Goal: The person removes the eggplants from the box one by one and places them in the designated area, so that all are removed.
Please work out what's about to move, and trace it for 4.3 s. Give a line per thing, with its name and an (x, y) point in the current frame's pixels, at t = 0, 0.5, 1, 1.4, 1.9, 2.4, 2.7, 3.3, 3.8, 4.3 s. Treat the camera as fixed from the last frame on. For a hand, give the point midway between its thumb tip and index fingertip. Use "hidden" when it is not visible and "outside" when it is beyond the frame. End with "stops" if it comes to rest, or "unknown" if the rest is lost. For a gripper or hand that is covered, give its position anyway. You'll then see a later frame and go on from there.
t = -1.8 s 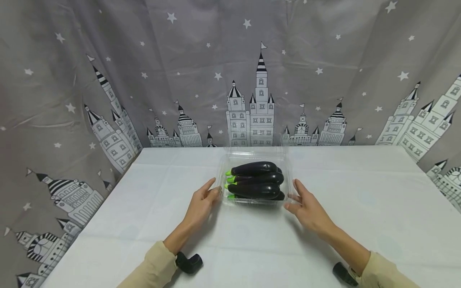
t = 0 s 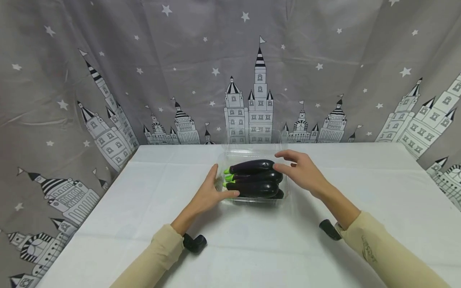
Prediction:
dark purple eggplant: (251, 166) (251, 166) (250, 167) (250, 167) (250, 167) (251, 166) (252, 163) (259, 159) (267, 159) (274, 161)
right hand: (266, 161) (249, 159) (243, 161) (242, 165) (242, 165) (243, 165) (245, 161) (252, 160) (259, 159) (264, 166)

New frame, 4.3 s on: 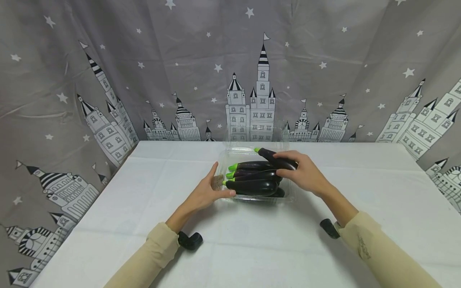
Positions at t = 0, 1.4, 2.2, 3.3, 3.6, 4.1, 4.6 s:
dark purple eggplant: (277, 159) (302, 169) (307, 184) (296, 188) (297, 188) (298, 189) (298, 193)
right hand: (266, 164) (294, 166) (293, 179) (287, 182) (289, 181) (291, 181) (296, 167)

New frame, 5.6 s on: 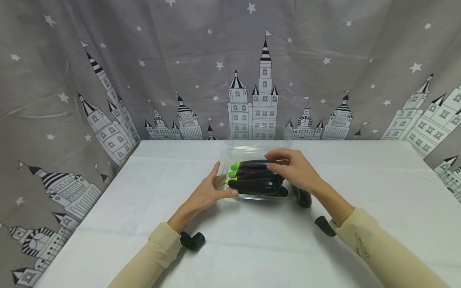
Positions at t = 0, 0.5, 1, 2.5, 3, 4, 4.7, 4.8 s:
dark purple eggplant: (259, 174) (259, 174) (256, 173) (257, 169) (264, 161) (281, 161) (301, 168) (304, 170)
right hand: (258, 161) (246, 165) (246, 168) (246, 168) (250, 162) (267, 158) (286, 160) (289, 161)

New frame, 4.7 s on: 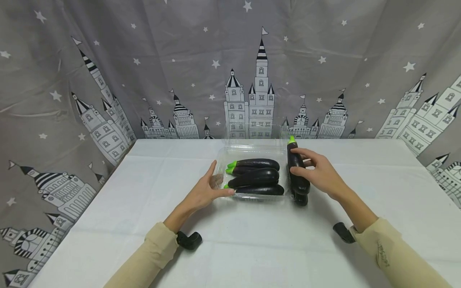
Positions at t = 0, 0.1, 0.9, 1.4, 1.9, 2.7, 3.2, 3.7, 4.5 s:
dark purple eggplant: (297, 167) (301, 169) (314, 182) (312, 185) (314, 184) (314, 185) (314, 184) (311, 189) (311, 189)
right hand: (282, 159) (285, 160) (296, 173) (294, 177) (297, 177) (297, 176) (298, 174) (295, 167) (264, 169)

